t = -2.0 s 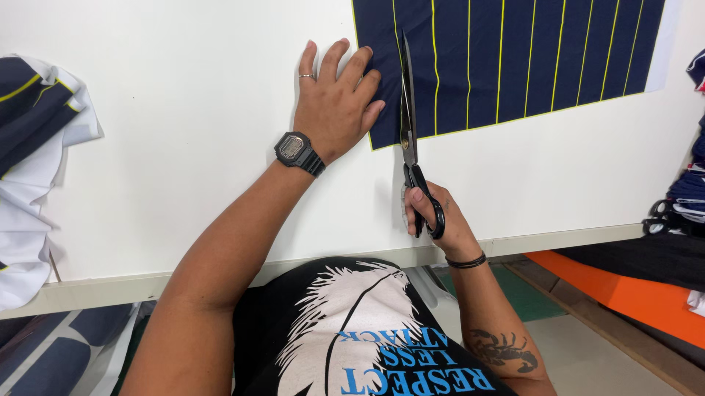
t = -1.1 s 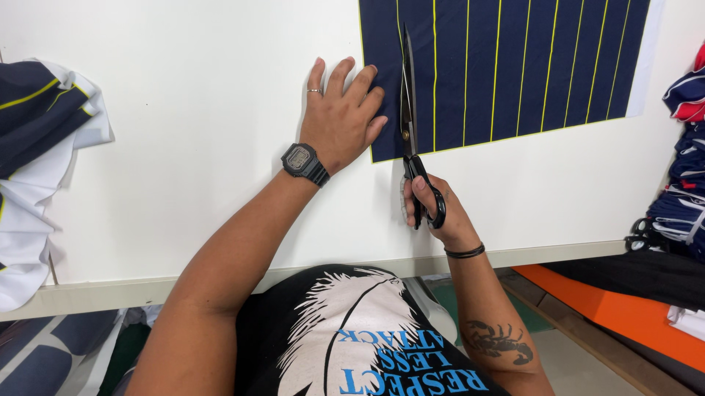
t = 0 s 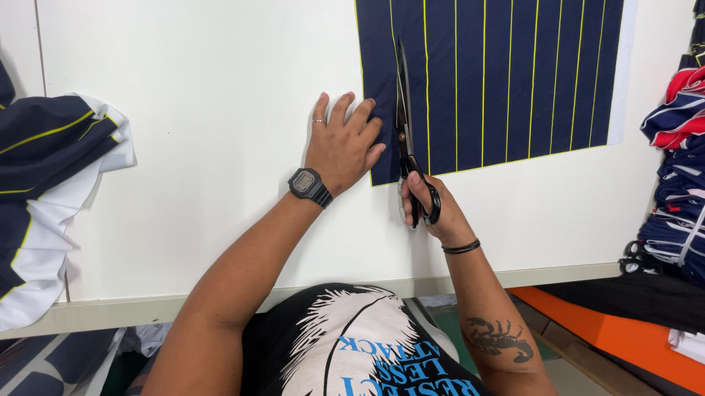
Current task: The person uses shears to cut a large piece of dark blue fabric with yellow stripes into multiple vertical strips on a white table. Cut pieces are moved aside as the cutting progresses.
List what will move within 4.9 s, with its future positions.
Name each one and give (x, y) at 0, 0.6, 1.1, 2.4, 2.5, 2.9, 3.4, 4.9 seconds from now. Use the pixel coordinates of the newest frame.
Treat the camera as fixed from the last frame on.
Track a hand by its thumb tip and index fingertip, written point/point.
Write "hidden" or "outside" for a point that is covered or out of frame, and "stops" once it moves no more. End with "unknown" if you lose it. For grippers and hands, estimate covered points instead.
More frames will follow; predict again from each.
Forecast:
large black-handled fabric shears: (405, 142) (405, 139) (405, 115) (407, 91) (406, 81) (404, 68) (404, 65) (400, 22)
left hand: (381, 148)/(376, 125) (393, 113)/(386, 83) (378, 78)/(369, 43) (377, 80)/(370, 43) (377, 80)/(370, 43) (377, 79)/(370, 41) (381, 69)/(368, 38) (379, 9)/outside
right hand: (414, 170)/(405, 197) (416, 165)/(405, 192) (411, 137)/(403, 169) (411, 107)/(406, 143) (412, 97)/(406, 136) (408, 82)/(402, 123) (403, 87)/(403, 125) (406, 33)/(399, 83)

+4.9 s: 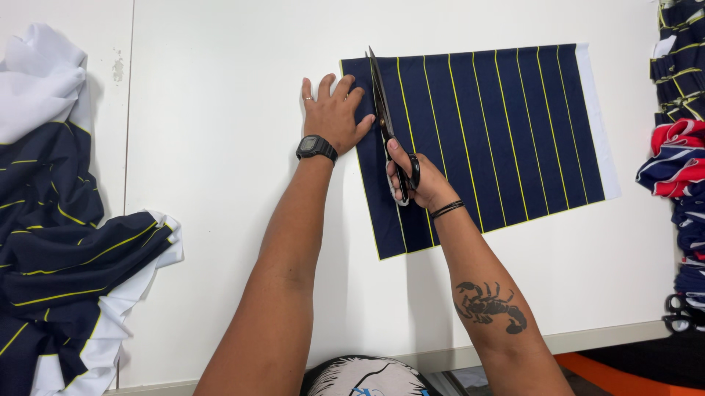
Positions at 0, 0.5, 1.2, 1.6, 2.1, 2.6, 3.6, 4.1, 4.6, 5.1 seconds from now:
large black-handled fabric shears: (386, 130) (395, 153) (463, 315) (453, 301) (450, 299) (451, 302) (446, 279) (443, 267) (442, 250) (439, 251)
left hand: (370, 119)/(359, 93) (371, 119)/(359, 91) (411, 247)/(407, 234) stops
right hand: (391, 138)/(392, 173) (405, 169)/(398, 198) (470, 347)/(462, 358) (460, 326)/(452, 341) (458, 325)/(452, 342) (459, 326)/(452, 343) (455, 301)/(446, 318) (447, 289)/(444, 307) (452, 271)/(443, 292) (444, 271)/(443, 289)

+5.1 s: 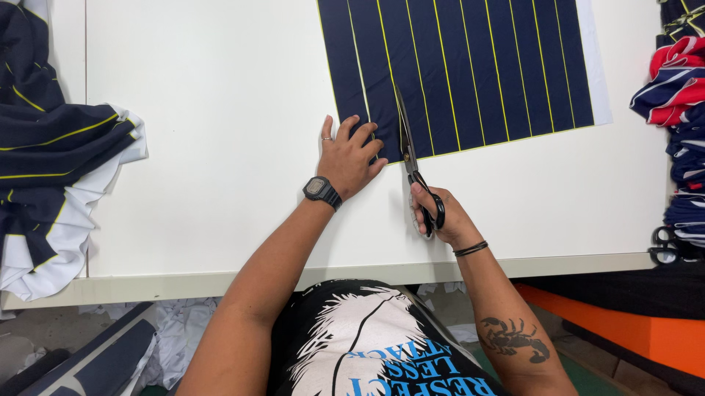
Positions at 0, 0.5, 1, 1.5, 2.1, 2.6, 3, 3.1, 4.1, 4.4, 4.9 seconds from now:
large black-handled fabric shears: (411, 164) (410, 146) (410, 144) (408, 138) (404, 123) (403, 109) (401, 109) (401, 107) (398, 84) (396, 74) (395, 72)
left hand: (382, 164)/(377, 151) (383, 163)/(378, 150) (383, 162)/(377, 149) (386, 98)/(381, 74) (383, 101)/(376, 78) (383, 100)/(375, 79) (387, 85)/(379, 64) (385, 62)/(377, 39) (375, 63)/(368, 39) (376, 63)/(367, 40) (375, 33)/(366, 9)
right hand: (414, 183)/(415, 205) (418, 163)/(414, 189) (416, 161)/(415, 187) (417, 155)/(411, 183) (405, 146)/(409, 170) (412, 124)/(408, 154) (410, 123)/(408, 153) (412, 121)/(407, 153) (405, 97)/(403, 131) (404, 86)/(402, 121) (403, 85)/(400, 120)

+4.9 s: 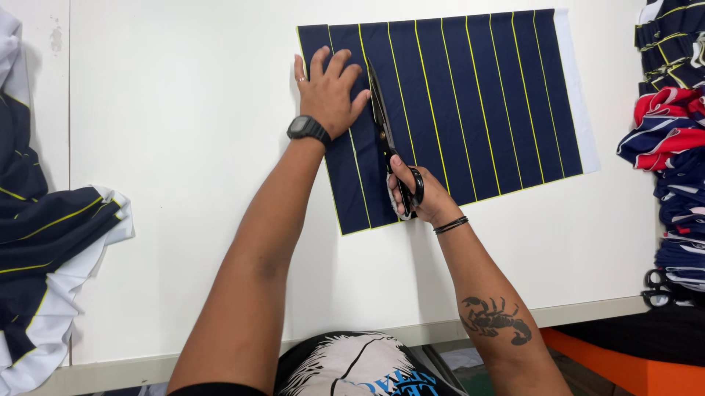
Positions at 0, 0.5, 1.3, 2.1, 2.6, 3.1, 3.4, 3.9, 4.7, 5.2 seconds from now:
large black-handled fabric shears: (387, 142) (384, 128) (382, 111) (378, 97) (383, 110) (476, 305) (443, 283) (445, 272) (445, 273) (441, 254)
left hand: (366, 98)/(357, 75) (362, 97)/(352, 74) (363, 97)/(352, 75) (363, 98)/(353, 75) (364, 97)/(353, 72) (392, 188)/(386, 183) (407, 216)/(403, 207) stops
right hand: (395, 155)/(393, 186) (389, 142)/(389, 173) (385, 124)/(385, 157) (384, 105)/(384, 142) (394, 126)/(389, 157) (486, 332)/(466, 340) (451, 307)/(442, 319) (455, 295)/(447, 309) (449, 296)/(453, 314) (450, 275)/(443, 293)

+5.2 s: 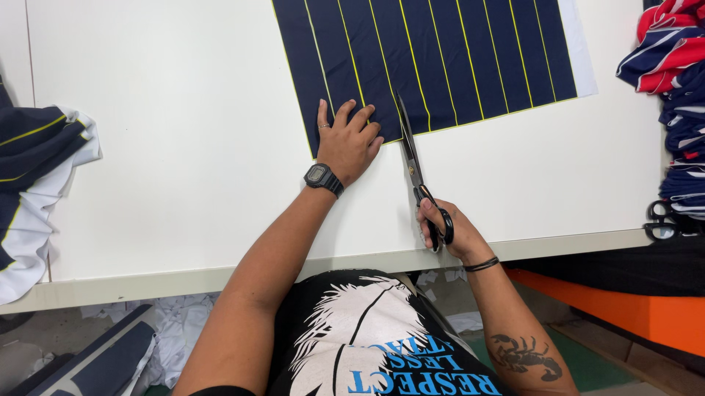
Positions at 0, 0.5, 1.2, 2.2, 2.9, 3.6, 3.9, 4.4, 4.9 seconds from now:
large black-handled fabric shears: (416, 178) (413, 175) (411, 159) (407, 142) (401, 120) (400, 102) (397, 99) (402, 104) (406, 107)
left hand: (378, 140)/(375, 131) (379, 139)/(375, 131) (379, 140)/(375, 131) (379, 140)/(375, 132) (379, 100)/(367, 74) (380, 100)/(368, 75) stops
right hand: (424, 197)/(421, 220) (420, 195)/(417, 217) (414, 179)/(416, 202) (408, 164)/(416, 186) (412, 135)/(408, 164) (409, 117)/(406, 148) (407, 114)/(406, 145) (402, 122)/(411, 147) (411, 117)/(415, 141)

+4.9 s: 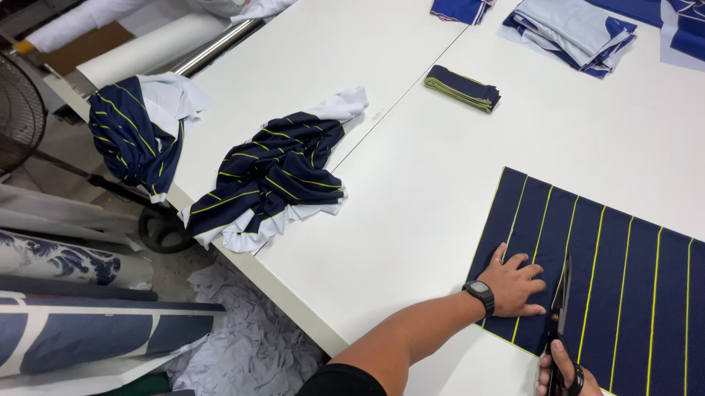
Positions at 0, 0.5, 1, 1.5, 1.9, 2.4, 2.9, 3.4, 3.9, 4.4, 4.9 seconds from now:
large black-handled fabric shears: (555, 334) (556, 327) (560, 307) (562, 298) (561, 296) (566, 288) (563, 284) (567, 275) (566, 266) (570, 256) (570, 257)
left hand: (543, 318)/(541, 292) (550, 301)/(544, 279) (542, 285)/(544, 259) (543, 285)/(544, 259) (543, 285)/(543, 259) (543, 286)/(543, 260) (543, 285)/(543, 258) (553, 242)/(557, 221) stops
right hand: (556, 346)/(547, 370) (560, 345)/(543, 363) (566, 323)/(547, 345) (567, 312)/(548, 334) (559, 309)/(548, 333) (567, 300)/(550, 324) (560, 295)/(554, 320) (570, 284)/(555, 310) (564, 278)/(556, 303) (573, 267)/(559, 293) (567, 267)/(560, 292)

